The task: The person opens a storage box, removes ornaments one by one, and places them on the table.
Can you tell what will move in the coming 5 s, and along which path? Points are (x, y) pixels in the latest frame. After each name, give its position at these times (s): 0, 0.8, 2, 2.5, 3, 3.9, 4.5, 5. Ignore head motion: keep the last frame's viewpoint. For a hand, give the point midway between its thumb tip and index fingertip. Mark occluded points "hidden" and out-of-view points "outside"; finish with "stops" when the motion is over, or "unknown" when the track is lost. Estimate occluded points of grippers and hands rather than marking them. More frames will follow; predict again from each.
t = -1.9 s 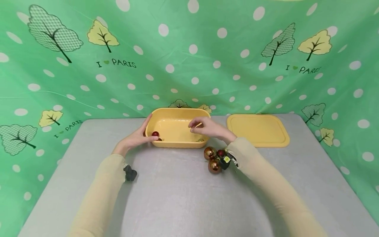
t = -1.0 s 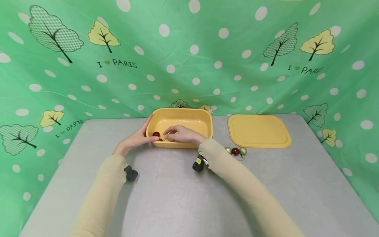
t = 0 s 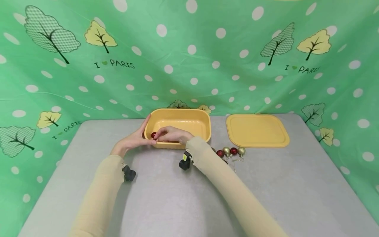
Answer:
small dark red ornament: hidden (162, 131) (187, 122) (198, 122) (211, 131) (235, 150) (234, 162) (231, 164)
right hand: (152, 141) (158, 130) (184, 123) (196, 122) (210, 132) (233, 151) (233, 164) (229, 166)

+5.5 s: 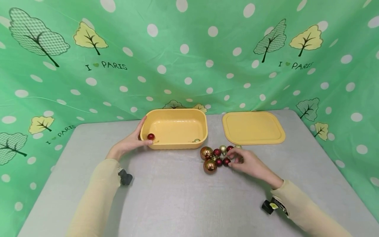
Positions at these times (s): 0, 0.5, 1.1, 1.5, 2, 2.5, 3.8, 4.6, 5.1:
small shiny red ornament: (151, 137) (151, 137) (151, 137) (151, 137) (151, 137) (151, 137) (152, 137) (153, 132) (160, 129)
right hand: (227, 162) (226, 153) (211, 142) (193, 137) (175, 135) (158, 133) (146, 142) (148, 132) (156, 128)

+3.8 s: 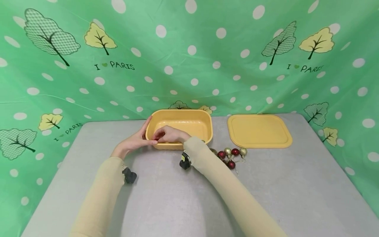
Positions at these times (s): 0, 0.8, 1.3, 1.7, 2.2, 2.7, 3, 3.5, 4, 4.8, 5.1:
small shiny red ornament: (157, 138) (158, 132) (166, 129) (177, 132) (192, 132) (211, 136) (223, 140) (240, 148) (241, 159) (239, 163) (239, 164)
right hand: (151, 142) (153, 132) (161, 129) (172, 133) (187, 133) (208, 137) (220, 139) (236, 149) (238, 160) (237, 165) (239, 166)

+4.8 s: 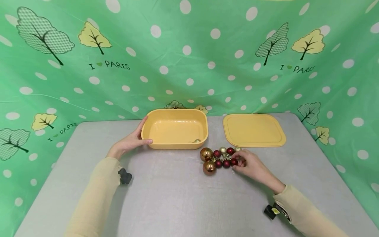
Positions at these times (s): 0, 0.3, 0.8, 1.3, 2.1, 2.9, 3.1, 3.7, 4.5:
small gold glitter ornament: (197, 141) (197, 141) (197, 141) (197, 141) (197, 141) hidden hidden (181, 139) (192, 137)
right hand: (232, 164) (234, 164) (236, 156) (217, 143) (191, 133) (179, 139) (181, 140) (178, 141) (190, 137)

